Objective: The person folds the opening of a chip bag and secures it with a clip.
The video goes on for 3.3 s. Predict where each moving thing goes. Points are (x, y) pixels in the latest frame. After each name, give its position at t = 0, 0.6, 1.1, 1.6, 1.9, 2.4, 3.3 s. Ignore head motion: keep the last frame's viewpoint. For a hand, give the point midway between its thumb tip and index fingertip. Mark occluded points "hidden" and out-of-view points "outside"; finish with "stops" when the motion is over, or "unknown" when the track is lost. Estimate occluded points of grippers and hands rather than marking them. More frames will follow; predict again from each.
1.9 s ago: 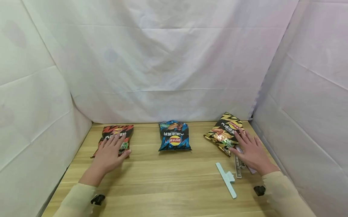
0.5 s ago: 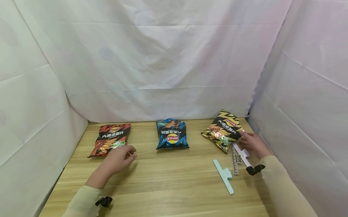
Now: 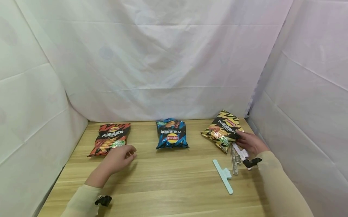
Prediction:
yellow and black chip bag: (223, 130) (222, 130) (223, 128) (220, 125) (218, 123) (213, 123) (188, 130)
right hand: (240, 133) (236, 134) (235, 130) (232, 127) (230, 127) (225, 126) (203, 133)

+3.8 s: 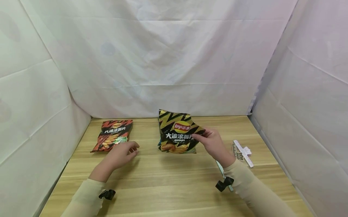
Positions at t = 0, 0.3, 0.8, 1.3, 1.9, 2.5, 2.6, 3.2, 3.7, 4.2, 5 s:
yellow and black chip bag: (178, 133) (176, 137) (173, 148) (173, 149) (173, 150) (174, 148) stops
left hand: (138, 151) (138, 151) (139, 152) (140, 152) (154, 146) (163, 129) (164, 127) (173, 125) (177, 131) stops
right hand: (191, 134) (189, 137) (185, 148) (185, 150) (185, 149) (187, 144) (187, 144) (187, 144) (188, 143) (188, 143) (190, 141)

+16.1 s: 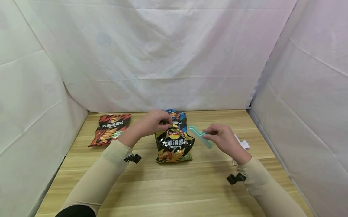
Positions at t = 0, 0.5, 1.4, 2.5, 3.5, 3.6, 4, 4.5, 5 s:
light blue bag clip: (201, 136) (197, 136) (191, 138) (189, 137) (189, 138) (189, 138) (189, 137) (187, 136) (184, 134)
right hand: (203, 136) (200, 136) (193, 138) (190, 135) (189, 135) (189, 135) (191, 136) (189, 135) (185, 133)

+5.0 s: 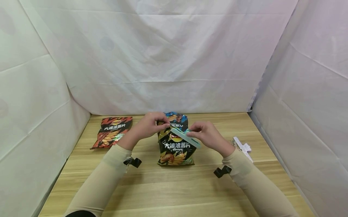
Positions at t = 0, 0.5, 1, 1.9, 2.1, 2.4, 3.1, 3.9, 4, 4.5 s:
yellow and black chip bag: (176, 146) (176, 147) (177, 147) (177, 149) (178, 152) (178, 155) (179, 162) stops
light blue bag clip: (186, 136) (185, 136) (184, 135) (185, 135) (185, 137) (185, 140) (185, 145) stops
left hand: (170, 127) (170, 127) (170, 126) (172, 125) (172, 126) (172, 130) (172, 136) (171, 135) (171, 135) (158, 139)
right hand: (187, 135) (186, 134) (186, 134) (185, 131) (185, 132) (185, 135) (185, 140) (187, 142) (187, 142) (196, 146)

